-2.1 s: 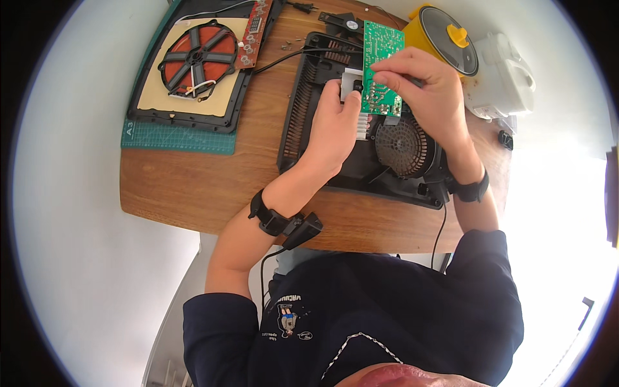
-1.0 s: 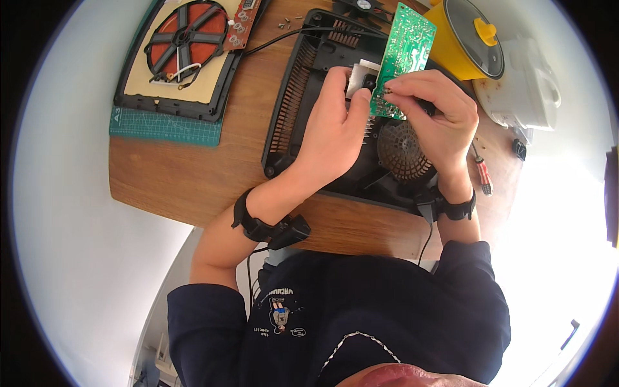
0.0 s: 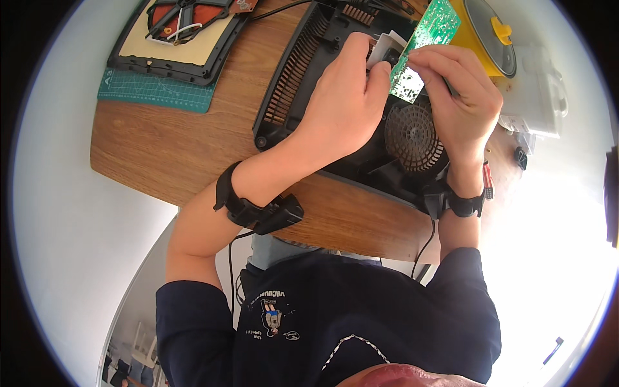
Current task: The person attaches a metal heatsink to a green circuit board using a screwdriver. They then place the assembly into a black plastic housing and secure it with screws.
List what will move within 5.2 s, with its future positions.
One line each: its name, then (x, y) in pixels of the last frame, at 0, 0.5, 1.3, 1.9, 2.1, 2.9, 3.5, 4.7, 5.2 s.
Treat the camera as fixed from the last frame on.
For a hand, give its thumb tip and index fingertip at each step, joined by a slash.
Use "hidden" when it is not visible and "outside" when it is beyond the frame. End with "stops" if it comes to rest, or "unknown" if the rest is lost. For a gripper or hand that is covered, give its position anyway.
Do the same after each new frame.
green circuit board with metal heatsink: (422, 44) (423, 41) (427, 38) (426, 39) (425, 38) (425, 37) (423, 41) (390, 35) (392, 37)
small brass screw: (407, 59) (401, 58) (392, 66) (394, 61) (392, 63) (394, 61) (388, 63) (355, 43) (358, 42)
left hand: (385, 66)/(374, 61) (382, 68)/(372, 59) (383, 69)/(376, 58) (384, 69)/(378, 56) (382, 71)/(374, 60) (382, 71)/(374, 58) (378, 68)/(370, 54) (350, 47)/(356, 41) (356, 49)/(360, 44)
right hand: (417, 65)/(417, 57) (411, 68)/(412, 60) (402, 73)/(400, 61) (406, 69)/(405, 61) (404, 69)/(404, 63) (400, 67)/(405, 61) (398, 67)/(406, 60) (470, 292)/(458, 297) (463, 288)/(449, 288)

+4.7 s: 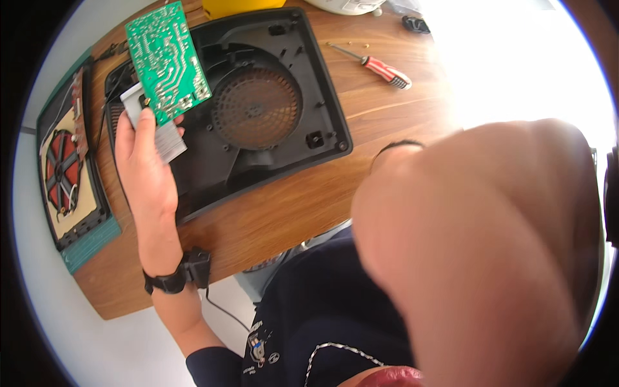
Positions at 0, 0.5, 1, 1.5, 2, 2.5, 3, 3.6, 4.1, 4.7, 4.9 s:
green circuit board with metal heatsink: (164, 66) (166, 66) (174, 65) (173, 62) (173, 63) (173, 63) (173, 60) stops
stars-and-stripes screwdriver: (378, 68) (378, 68) (378, 68) (379, 70) (370, 65) (362, 60) (388, 68) (238, 44) (236, 67) (229, 71) (227, 69)
small brass screw: (147, 102) (147, 100) (156, 94) (156, 94) (157, 95) (156, 96) (157, 93) (165, 92) stops
left hand: (143, 111)/(151, 96) (146, 108)/(154, 95) (153, 102)/(163, 93) (153, 102)/(162, 93) (153, 103)/(162, 94) (154, 103)/(163, 94) (157, 102)/(164, 91) (162, 103)/(165, 95) (163, 103)/(164, 100) stops
right hand: (353, 257)/(356, 265) (366, 246)/(364, 246) (378, 66)/(386, 51) (379, 78)/(384, 67) (339, 45)/(344, 45) (356, 52)/(364, 45) (397, 83)/(405, 70) (284, 53)/(304, 2) (275, 71)/(288, 33) (266, 71)/(274, 36) (267, 69)/(272, 37)

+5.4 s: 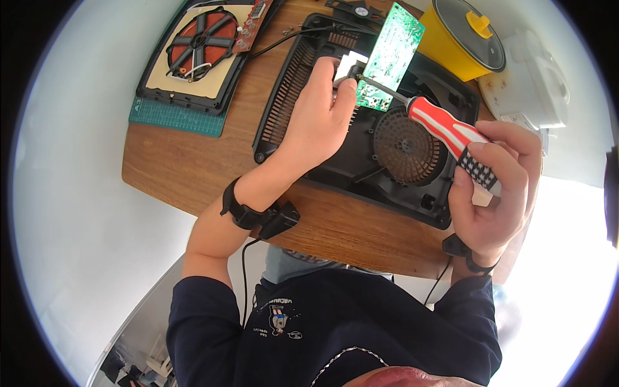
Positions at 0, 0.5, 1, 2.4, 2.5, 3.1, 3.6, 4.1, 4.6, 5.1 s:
right hand: (459, 162)/(478, 140) (441, 170)/(485, 122) (446, 168)/(486, 125) (445, 161)/(488, 115) (446, 160)/(489, 114) (449, 159)/(485, 119) (458, 150)/(497, 114) (464, 148)/(492, 113) (454, 159)/(481, 129) (450, 163)/(486, 124)

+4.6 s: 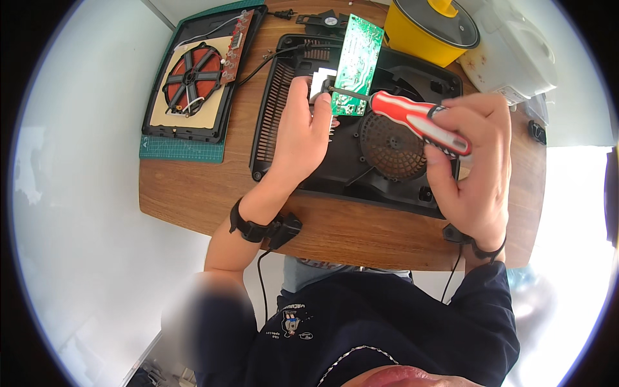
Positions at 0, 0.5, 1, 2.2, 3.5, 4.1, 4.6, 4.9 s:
stars-and-stripes screwdriver: (402, 111) (400, 111) (401, 113) (397, 114) (398, 123) (396, 116) (397, 116) (401, 113)
right hand: (427, 146)/(446, 109) (423, 151)/(447, 104) (417, 150)/(439, 86) (410, 161)/(435, 85) (417, 165)/(436, 99) (413, 159)/(440, 100) (419, 149)/(443, 105) (424, 142)/(448, 96)

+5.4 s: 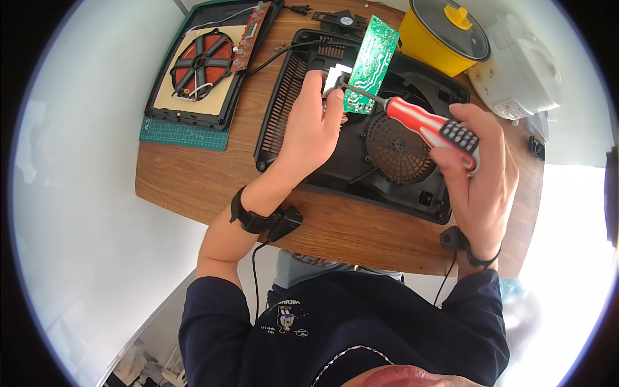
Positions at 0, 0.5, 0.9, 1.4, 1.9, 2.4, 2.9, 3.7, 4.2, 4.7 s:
stars-and-stripes screwdriver: (414, 117) (417, 113) (413, 119) (419, 111) (413, 119) (415, 119) (437, 114) (528, 82) (562, 134) (433, 102)
small brass screw: (344, 85) (342, 83) (341, 83) (342, 82) (340, 82) (339, 83) (339, 78) (331, 73) (326, 70) hidden
left hand: (339, 91)/(337, 87) (338, 91)/(336, 85) (338, 91)/(335, 85) (334, 94)/(331, 82) (334, 95)/(332, 82) (334, 96)/(330, 84) (335, 96)/(332, 79) (316, 77)/(327, 73) (333, 86)/(330, 76) (356, 96)/(349, 79)
right hand: (433, 146)/(457, 105) (434, 137)/(457, 105) (426, 152)/(445, 119) (428, 139)/(447, 112) (420, 142)/(432, 118) (418, 139)/(434, 118) (442, 135)/(460, 114) (545, 119)/(536, 92) (548, 116)/(543, 97) (416, 114)/(414, 95)

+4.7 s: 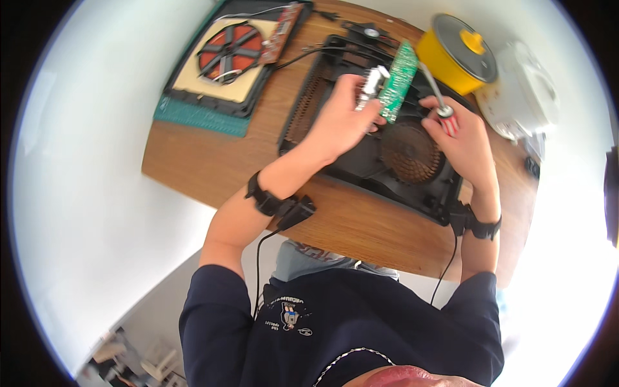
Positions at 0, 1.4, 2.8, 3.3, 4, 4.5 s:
green circuit board with metal heatsink: (397, 82) (379, 87) stops
stars-and-stripes screwdriver: (446, 114) (482, 159) (502, 117) (495, 118) (486, 114) (441, 81)
small brass screw: hidden hidden (455, 46) (451, 47) (436, 29) hidden
left hand: (379, 101)/(372, 85) (313, 87)/(312, 83) (451, 43)/(449, 27) (444, 45)/(444, 32) (447, 44)/(446, 34) outside
right hand: (430, 124)/(430, 107) (474, 157)/(483, 146) (472, 117)/(497, 99) (467, 117)/(492, 99) (455, 114)/(476, 90) (447, 127)/(454, 81)

